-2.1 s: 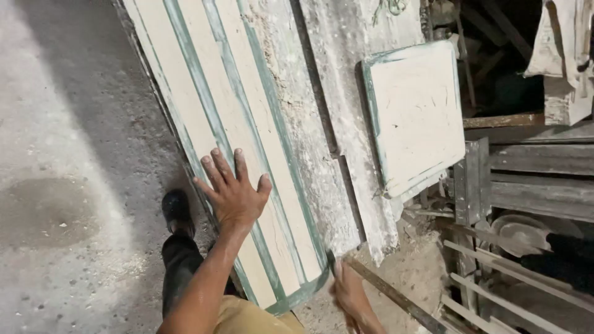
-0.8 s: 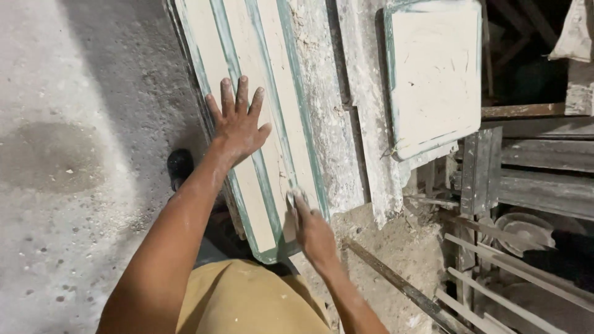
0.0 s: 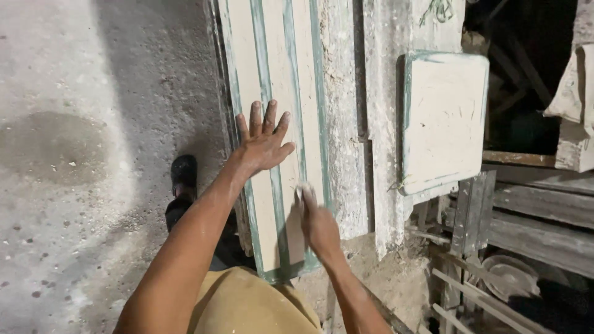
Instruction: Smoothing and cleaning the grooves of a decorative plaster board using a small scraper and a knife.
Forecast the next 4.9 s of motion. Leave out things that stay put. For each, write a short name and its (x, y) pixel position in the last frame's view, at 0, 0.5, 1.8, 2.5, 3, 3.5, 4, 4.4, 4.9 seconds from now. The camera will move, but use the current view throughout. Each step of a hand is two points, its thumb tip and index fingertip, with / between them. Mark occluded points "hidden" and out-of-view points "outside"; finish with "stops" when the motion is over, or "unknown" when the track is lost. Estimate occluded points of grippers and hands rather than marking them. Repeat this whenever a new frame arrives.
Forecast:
small metal spoon-like scraper: (303, 198) (295, 176) (285, 83) (280, 87) (273, 54) (298, 177) (315, 206) (321, 239) (326, 208)
left hand: (289, 141)/(280, 112) (291, 140)/(277, 109) (275, 134)/(268, 96) (279, 147)/(273, 104) (279, 151)/(272, 107) (280, 141)/(270, 100) (292, 146)/(284, 104) (294, 137)/(286, 101) (294, 138)/(290, 103)
right hand: (301, 235)/(302, 219) (291, 186)/(293, 173) (279, 90)/(281, 78) (277, 95)/(282, 88) (271, 61)/(275, 54) (299, 183)/(296, 171) (312, 210)/(312, 198) (319, 250)/(320, 236) (323, 218)/(325, 204)

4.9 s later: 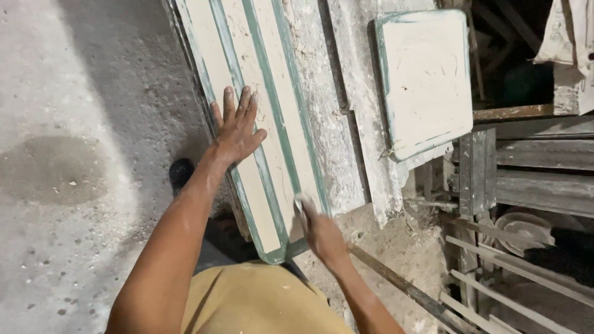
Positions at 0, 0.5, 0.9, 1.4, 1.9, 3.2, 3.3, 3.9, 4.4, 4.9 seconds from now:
small metal spoon-like scraper: (301, 207) (294, 250) (268, 163) (265, 135) (266, 151) (250, 116) (255, 134) (241, 71) (233, 54) (267, 165)
left hand: (261, 134)/(253, 96) (258, 134)/(251, 98) (259, 131)/(253, 104) (254, 122)/(246, 107) (256, 87)/(229, 55) (235, 73)/(223, 56) (234, 73)/(224, 56) (243, 81)/(228, 62) (241, 76)/(228, 57) (246, 83)/(234, 61)
right hand: (298, 218)/(299, 202) (294, 266)/(296, 244) (269, 168)/(270, 157) (271, 153)/(260, 136) (263, 162)/(264, 148) (246, 124)/(251, 118) (250, 143)/(255, 135) (240, 80)/(240, 71) (233, 68)/(231, 53) (265, 175)/(264, 162)

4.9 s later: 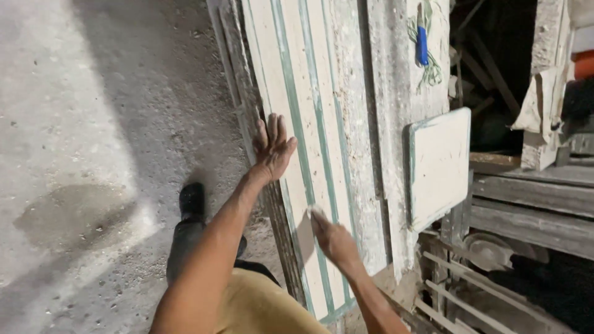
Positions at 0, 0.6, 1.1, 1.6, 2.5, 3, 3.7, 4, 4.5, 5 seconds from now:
small metal spoon-like scraper: (313, 216) (397, 333) outside outside outside (315, 285) (300, 230) (302, 245) (288, 208) (291, 182)
left hand: (294, 140)/(282, 118) outside/(357, 329) (339, 324)/(334, 302) (340, 329)/(337, 306) (317, 295)/(313, 276) (297, 204)/(286, 188) (283, 180)/(275, 165) (276, 172)/(266, 157) (264, 161)/(257, 155) (263, 157)/(260, 153)
right hand: (314, 228)/(309, 212) (397, 333)/outside outside outside outside/(344, 332) (320, 308)/(313, 281) (302, 248)/(298, 226) (302, 258)/(298, 238) (292, 229)/(283, 204) (291, 202)/(282, 180)

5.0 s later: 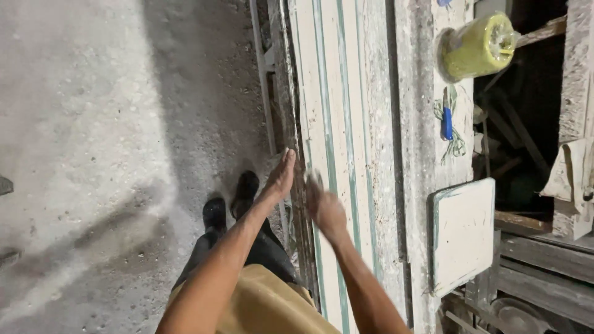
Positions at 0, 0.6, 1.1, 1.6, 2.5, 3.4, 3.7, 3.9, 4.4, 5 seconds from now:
small metal spoon-like scraper: (313, 181) (307, 205) (308, 194) (302, 152) (310, 170) (309, 180) (314, 152) (312, 173) (315, 100) (316, 101)
left hand: (293, 147)/(288, 148) (285, 150)/(280, 147) (283, 126)/(278, 124) (288, 119)/(280, 122) (296, 116)/(290, 120) (301, 109)/(294, 113) (302, 110)/(294, 114) (301, 107)/(290, 110) (307, 111)/(302, 119) (300, 104)/(294, 106)
right hand: (309, 201)/(305, 177) (305, 214)/(306, 195) (304, 204)/(307, 184) (297, 164)/(297, 145) (306, 184)/(303, 162) (304, 197)/(303, 176) (312, 170)/(309, 152) (303, 185)/(308, 183) (309, 117)/(309, 103) (313, 117)/(310, 101)

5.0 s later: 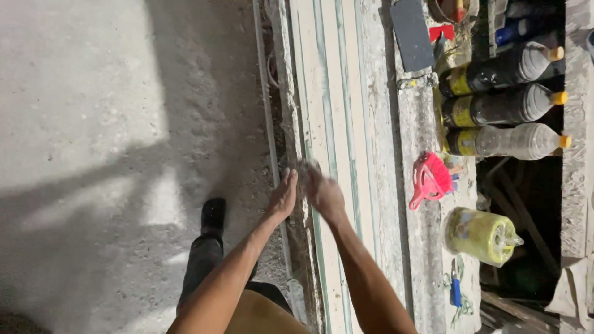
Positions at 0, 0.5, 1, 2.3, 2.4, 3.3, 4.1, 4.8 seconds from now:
small metal spoon-like scraper: (309, 170) (307, 123) (299, 123) (303, 177) (300, 180) (293, 101) (287, 93) (284, 51)
left hand: (294, 171)/(288, 169) (285, 183)/(292, 158) (284, 175)/(292, 158) (286, 85)/(279, 97) (286, 86)/(277, 97) (277, 62)/(274, 72) (272, 48)/(273, 64) (267, 26)/(261, 37)
right hand: (307, 185)/(304, 169) (303, 135)/(302, 122) (295, 130)/(295, 129) (307, 187)/(301, 184) (295, 193)/(297, 192) (284, 113)/(289, 114) (280, 94)/(283, 95) (273, 64)/(277, 60)

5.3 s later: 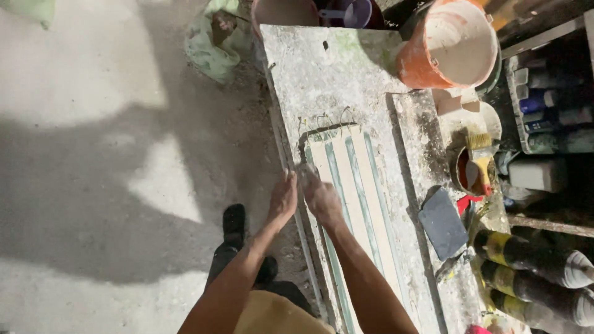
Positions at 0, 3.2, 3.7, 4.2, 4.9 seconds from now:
small metal spoon-like scraper: (307, 173) hidden (336, 234) (312, 223) (292, 144)

